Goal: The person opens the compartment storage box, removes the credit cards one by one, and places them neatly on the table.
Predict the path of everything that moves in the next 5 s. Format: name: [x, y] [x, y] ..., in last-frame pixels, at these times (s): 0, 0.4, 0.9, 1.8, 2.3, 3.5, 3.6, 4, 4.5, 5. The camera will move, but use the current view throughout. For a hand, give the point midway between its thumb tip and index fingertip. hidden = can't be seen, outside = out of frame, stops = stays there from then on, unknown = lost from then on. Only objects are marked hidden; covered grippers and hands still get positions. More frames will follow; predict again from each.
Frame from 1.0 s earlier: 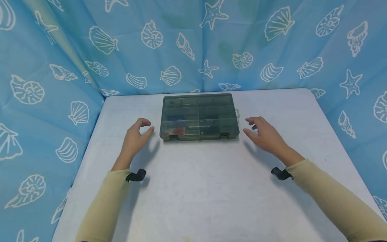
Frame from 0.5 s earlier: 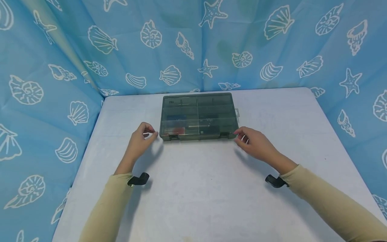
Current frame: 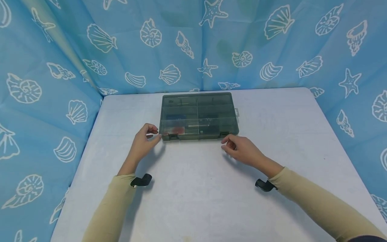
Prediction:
left hand: [164, 132] [166, 130] [169, 125] unknown
right hand: [224, 145] [216, 149] [207, 150] [191, 146] [186, 142] [178, 138] stops

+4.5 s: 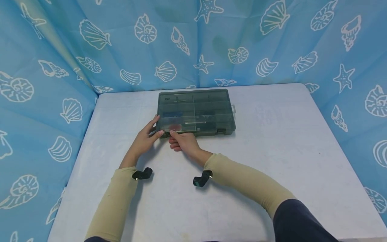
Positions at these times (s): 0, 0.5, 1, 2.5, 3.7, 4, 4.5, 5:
right hand: [174, 135] [175, 137] [177, 137] [213, 136] [220, 134] [221, 135] [225, 135] [233, 134]

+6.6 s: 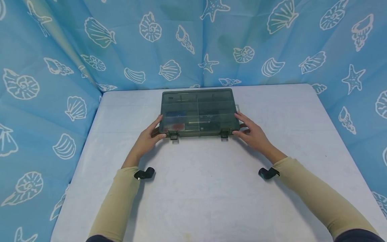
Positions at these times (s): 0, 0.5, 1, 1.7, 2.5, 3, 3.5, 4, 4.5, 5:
translucent gray-green compartment storage box: [200, 114] [199, 115] [198, 117] [196, 124] [194, 133] stops
left hand: [169, 125] [169, 125] [167, 126] [161, 122] [155, 114] [151, 111] [150, 105] [149, 96] [150, 87] [152, 81]
right hand: [235, 123] [235, 124] [236, 125] [239, 120] [239, 113] [241, 109] [242, 103] [242, 93] [240, 85] [240, 80]

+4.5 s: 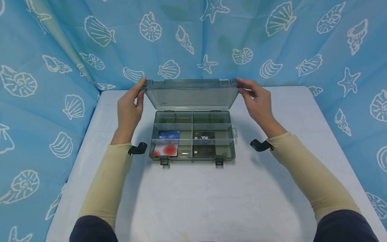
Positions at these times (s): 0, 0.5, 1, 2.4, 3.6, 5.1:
left hand: [149, 86] [152, 81] [153, 84] [156, 99] [158, 113] [156, 120]
right hand: [239, 86] [239, 81] [237, 84] [230, 100] [227, 110] [229, 116]

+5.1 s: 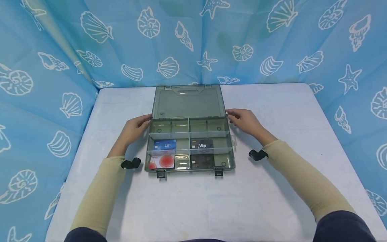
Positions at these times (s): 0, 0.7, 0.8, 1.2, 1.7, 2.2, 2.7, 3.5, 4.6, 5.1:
left hand: [155, 118] [154, 130] [154, 132] [156, 138] stops
right hand: [229, 114] [231, 120] [231, 121] [229, 124] [227, 129] [224, 134] [219, 136] [213, 138] [213, 134] [210, 131]

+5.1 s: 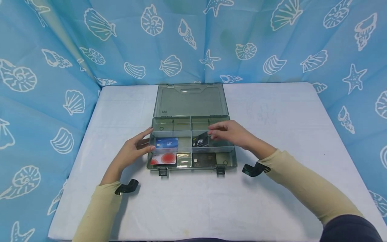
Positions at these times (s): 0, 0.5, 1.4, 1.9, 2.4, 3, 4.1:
black VIP card: [200, 140] [201, 141] [203, 140] [215, 137] [226, 134] [245, 126] [249, 126]
right hand: [212, 130] [206, 135] [211, 134] [223, 130] [234, 127] [253, 120] [255, 123]

